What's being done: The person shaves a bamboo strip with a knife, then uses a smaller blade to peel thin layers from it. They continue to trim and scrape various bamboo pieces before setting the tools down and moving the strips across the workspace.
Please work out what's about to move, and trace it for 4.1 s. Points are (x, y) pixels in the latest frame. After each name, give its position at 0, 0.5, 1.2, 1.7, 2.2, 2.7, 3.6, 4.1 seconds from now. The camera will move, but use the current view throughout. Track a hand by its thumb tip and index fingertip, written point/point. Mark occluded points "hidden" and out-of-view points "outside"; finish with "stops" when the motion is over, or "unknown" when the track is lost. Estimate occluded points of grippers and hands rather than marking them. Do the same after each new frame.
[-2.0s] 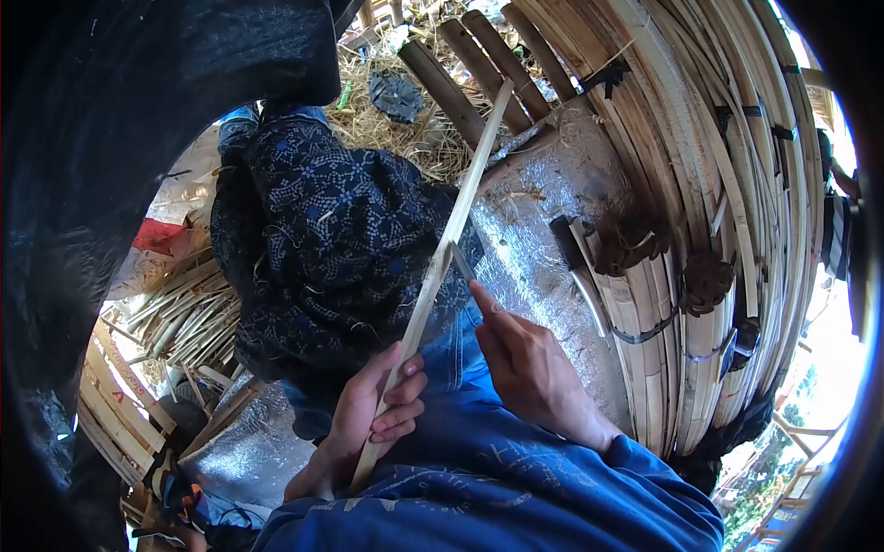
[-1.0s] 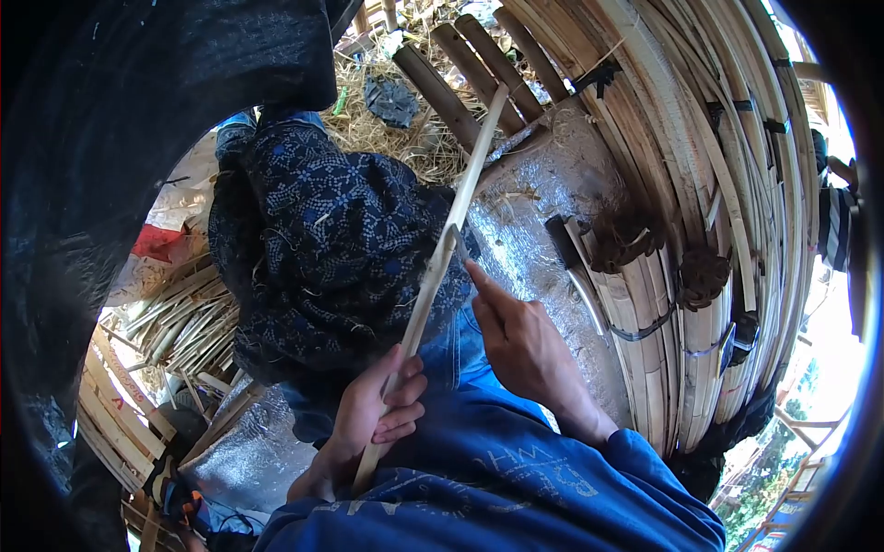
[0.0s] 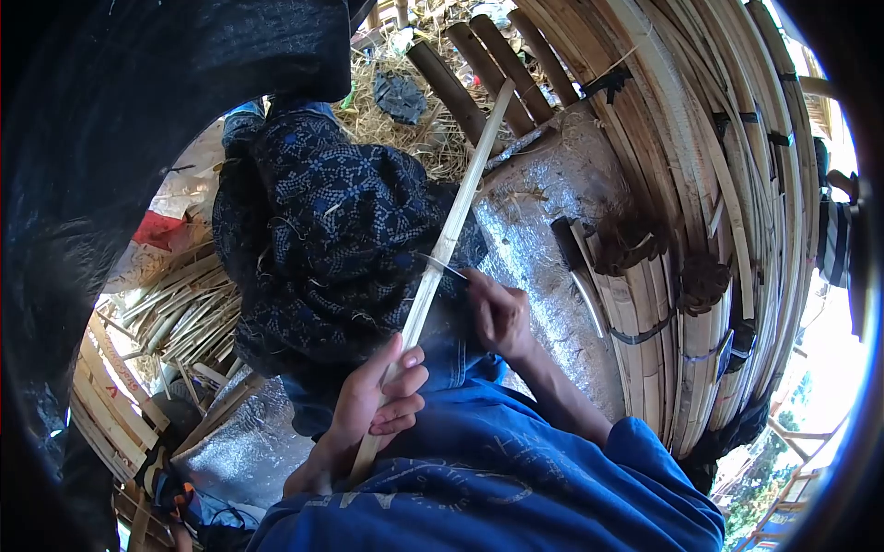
long bamboo strip: (432, 279) (431, 279) (430, 278) (427, 278) (432, 285) (430, 291) (447, 288) (448, 292)
small knife with pink handle: (467, 279) (459, 260) (462, 253) (458, 252) (458, 258) (462, 268) (489, 224) (471, 269)
right hand: (471, 294)/(461, 264) (460, 258)/(473, 274) (457, 255)/(476, 265) (455, 254)/(474, 266) (450, 269)/(472, 275) (456, 277)/(489, 286) (488, 228)/(502, 247) (475, 273)/(466, 267)

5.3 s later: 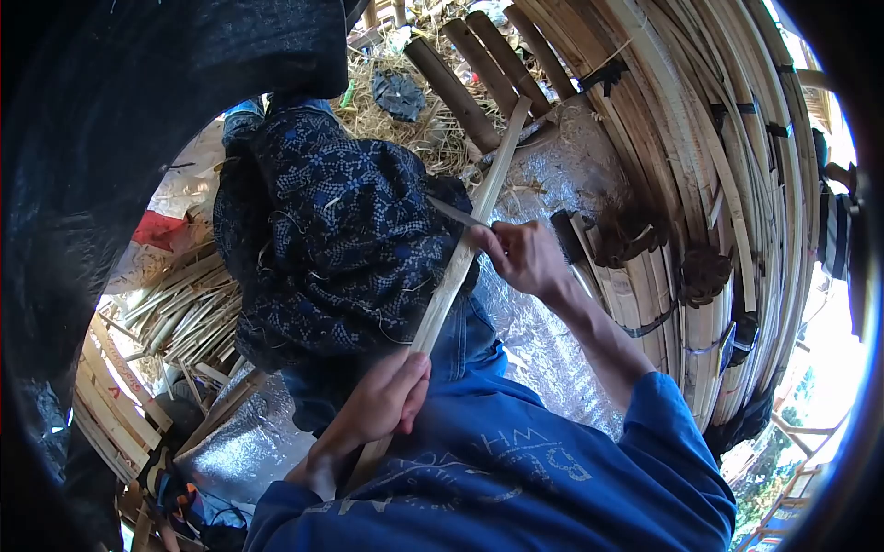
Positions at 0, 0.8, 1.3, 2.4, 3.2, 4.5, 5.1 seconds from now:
long bamboo strip: (449, 287) (425, 290) (378, 232) (332, 265) (324, 260) (371, 228) (386, 203)
small knife with pink handle: (488, 229) (490, 218) (388, 227) (399, 200) (353, 259) (481, 112) (517, 74)
left hand: (418, 354)/(425, 383) (403, 343)/(433, 341) (382, 258)/(398, 252) (307, 259)/(341, 247) (317, 315)/(324, 250) (303, 372)/(292, 388) (310, 348)/(303, 370)
right hand: (475, 229)/(476, 242) (480, 225)/(488, 258) (373, 242)/(382, 222) (371, 232)/(383, 232) (355, 266)/(358, 262) (475, 83)/(479, 81) (492, 66)/(494, 71)

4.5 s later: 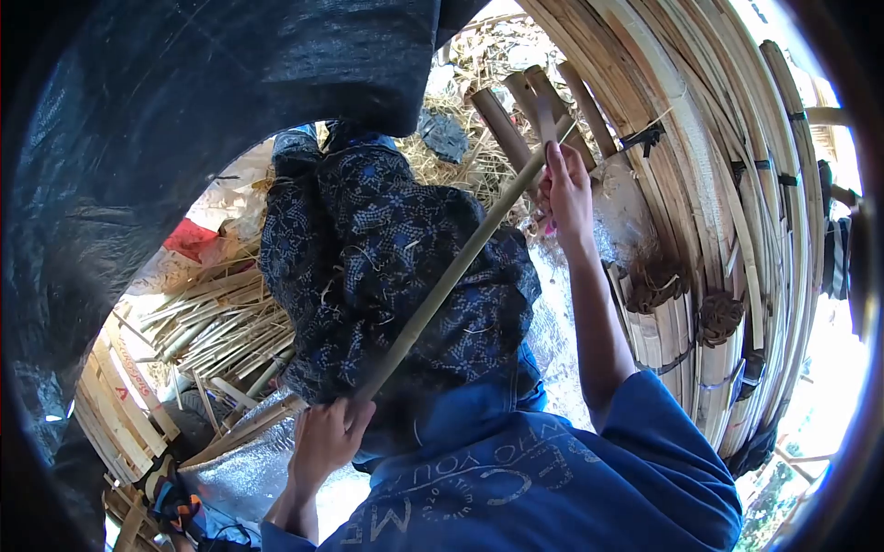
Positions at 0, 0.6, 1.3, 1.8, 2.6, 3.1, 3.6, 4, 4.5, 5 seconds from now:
long bamboo strip: (456, 272) (475, 251) (474, 230) (436, 280) (442, 268) stops
small knife with pink handle: (552, 172) (588, 143) (574, 138) (537, 169) (542, 142) (538, 131) (516, 180) (495, 182) (510, 185) (518, 157)
left hand: (369, 403)/(351, 417) (381, 381)/(368, 401) (469, 233)/(474, 258) (465, 252)/(466, 266) (459, 240)/(460, 262) stops
right hand: (552, 147)/(550, 143) (568, 134)/(568, 138) (581, 137)/(562, 146) (542, 164)/(544, 182) (552, 138)/(534, 165) (543, 127)/(532, 147) (512, 182)/(511, 155) (504, 196)/(496, 169) (517, 200)/(504, 178) (525, 174)/(519, 156)

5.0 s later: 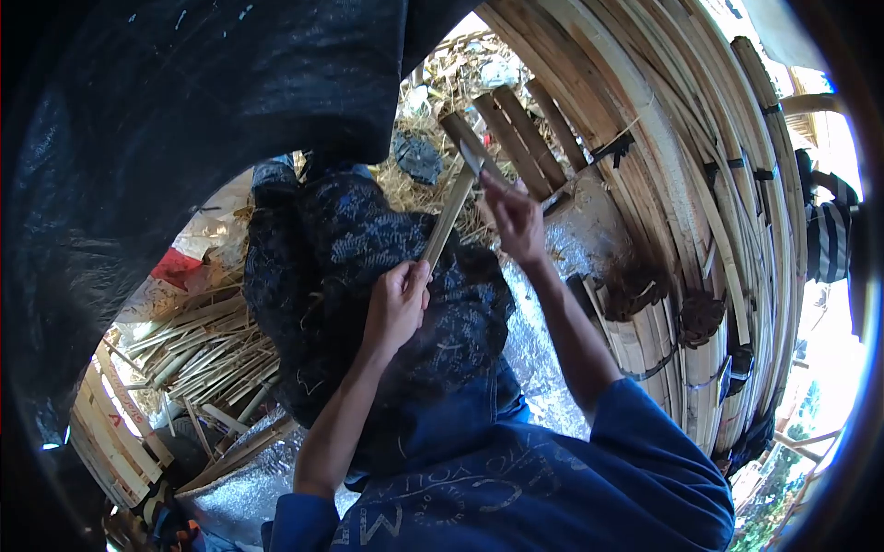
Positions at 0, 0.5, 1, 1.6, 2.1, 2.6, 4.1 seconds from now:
long bamboo strip: (410, 293) (398, 297) (412, 335) (398, 351) (432, 328) (476, 324) (488, 311)
small knife with pink handle: (485, 179) (481, 357) (436, 314) (455, 274) (571, 300) (708, 400) (568, 302)
left hand: (427, 260)/(431, 284) (410, 258)/(419, 274) (455, 274)/(449, 266) (344, 375)/(296, 345) (277, 363)/(287, 350) (493, 324)/(477, 319) (510, 287)/(492, 303)
right hand: (492, 196)/(486, 178) (452, 368)/(472, 356) (476, 236)/(453, 239) (474, 218)/(460, 218) (498, 226)/(475, 227) (561, 277)/(539, 294) (510, 306)/(520, 310)

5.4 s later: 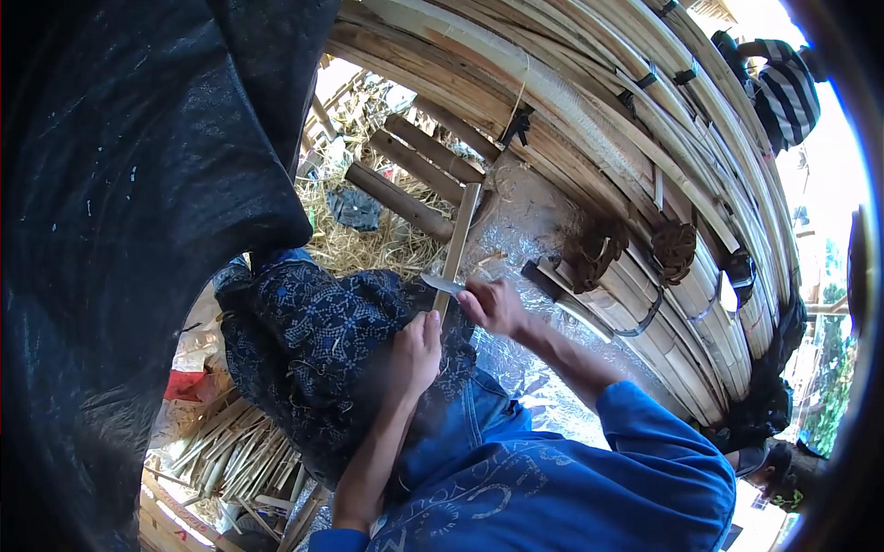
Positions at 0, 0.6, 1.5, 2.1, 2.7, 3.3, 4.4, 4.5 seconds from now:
long bamboo strip: (430, 338) (428, 339) (334, 409) (322, 424) (295, 458) (278, 453) (276, 422) (277, 412)
small knife with pink handle: (463, 291) (459, 289) (520, 221) stops
left hand: (435, 308)/(438, 335) (435, 312)/(436, 335) (322, 357)/(335, 366) (299, 376)/(316, 387) (254, 417)/(274, 422) (258, 426)/(269, 427) (258, 385)/(273, 392) (268, 378)/(281, 390)
right hand: (458, 294)/(463, 294) (456, 289)/(461, 291) (492, 235)/(496, 228) (395, 320)/(384, 305) (459, 355)/(465, 353) (396, 405)/(373, 366) (441, 376)/(431, 369) (438, 358)/(431, 346)

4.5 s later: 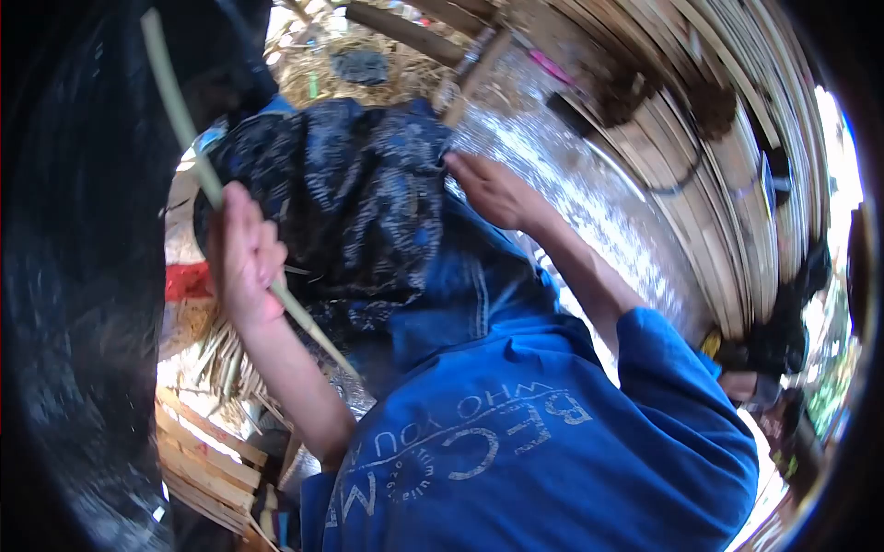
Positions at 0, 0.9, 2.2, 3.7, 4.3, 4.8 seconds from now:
long bamboo strip: (238, 232) (418, 254) (454, 285) (489, 115) (492, 135) (400, 166)
left hand: (227, 187)/(243, 203) (344, 326)/(353, 313) (367, 270)/(311, 295) (482, 146)/(481, 145) (499, 107)/(512, 127) (385, 133)/(415, 140)
right hand: (446, 164)/(439, 161) (325, 54)/(322, 86) (321, 57)/(319, 83) (617, 181)/(602, 181) (618, 283)/(631, 284) (609, 256)/(628, 253)

